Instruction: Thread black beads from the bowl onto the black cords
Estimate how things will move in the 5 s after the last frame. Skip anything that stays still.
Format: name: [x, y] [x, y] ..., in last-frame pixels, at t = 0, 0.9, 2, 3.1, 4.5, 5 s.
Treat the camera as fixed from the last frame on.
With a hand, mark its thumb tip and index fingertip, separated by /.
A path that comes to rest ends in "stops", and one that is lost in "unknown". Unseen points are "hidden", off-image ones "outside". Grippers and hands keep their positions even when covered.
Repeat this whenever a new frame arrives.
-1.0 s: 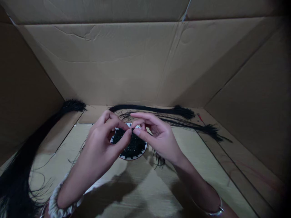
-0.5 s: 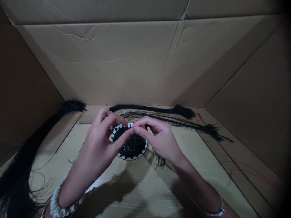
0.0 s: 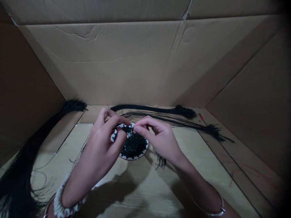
left hand: [121, 127]/[130, 124] [128, 128]/[130, 130] stops
right hand: [134, 126]/[133, 128] [138, 142]/[134, 131] [135, 120]/[132, 122] [139, 126]/[135, 123] stops

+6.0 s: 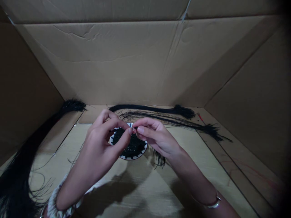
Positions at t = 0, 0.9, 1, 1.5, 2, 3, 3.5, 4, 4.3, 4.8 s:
left hand: [130, 128]/[131, 131] [130, 128]/[131, 132] [130, 128]/[131, 132] [130, 129]/[132, 132] [130, 130]/[130, 132] [129, 129]/[131, 124] [128, 129]/[130, 129] stops
right hand: [135, 127]/[134, 125] [135, 128]/[134, 126] [136, 128]/[134, 126] [136, 128]/[134, 126] [133, 128]/[132, 125] [133, 126]/[134, 132] [134, 127]/[134, 132] [131, 137]/[128, 129] [137, 138]/[134, 136] [138, 138]/[135, 135]

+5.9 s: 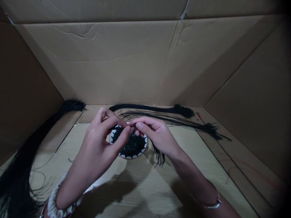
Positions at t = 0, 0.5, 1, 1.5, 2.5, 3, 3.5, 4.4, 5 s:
right hand: [135, 123]/[127, 124] [136, 126]/[126, 125] [136, 126]/[126, 126] [136, 128]/[127, 128] [134, 128]/[126, 128] [134, 128]/[128, 133] [133, 128]/[131, 134] [133, 127]/[133, 134] [135, 129]/[134, 135]

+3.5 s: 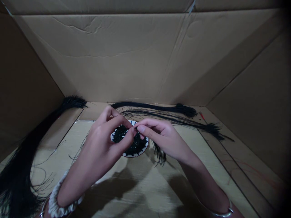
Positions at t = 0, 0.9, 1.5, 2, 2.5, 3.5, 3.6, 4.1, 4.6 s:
right hand: [136, 127]/[133, 133] [136, 126]/[136, 133] [139, 128]/[137, 134] [138, 136]/[133, 133] [136, 132]/[134, 135] [140, 122]/[139, 119] stops

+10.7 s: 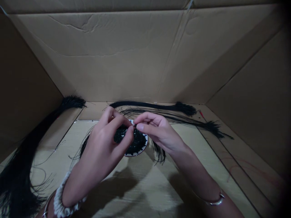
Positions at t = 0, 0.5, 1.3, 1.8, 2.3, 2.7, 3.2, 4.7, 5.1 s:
thin black beading cord: [133, 125] [135, 125] [137, 126] [134, 128] [140, 126] [145, 124] [144, 122] [136, 125] [134, 128]
left hand: [131, 127]/[132, 129] [133, 125]/[132, 122] [137, 127]/[135, 132] [139, 119]/[142, 128] [135, 117]/[148, 118] [147, 125]/[149, 128] [145, 123]/[147, 126] [134, 123]/[140, 121] [130, 128]/[133, 129]
right hand: [135, 125]/[135, 122] [135, 123]/[136, 127] [138, 123]/[140, 126] [141, 121]/[142, 121] [147, 113]/[147, 114] [146, 121]/[148, 120] [142, 117]/[142, 118] [136, 124]/[137, 128] [132, 131]/[132, 131]

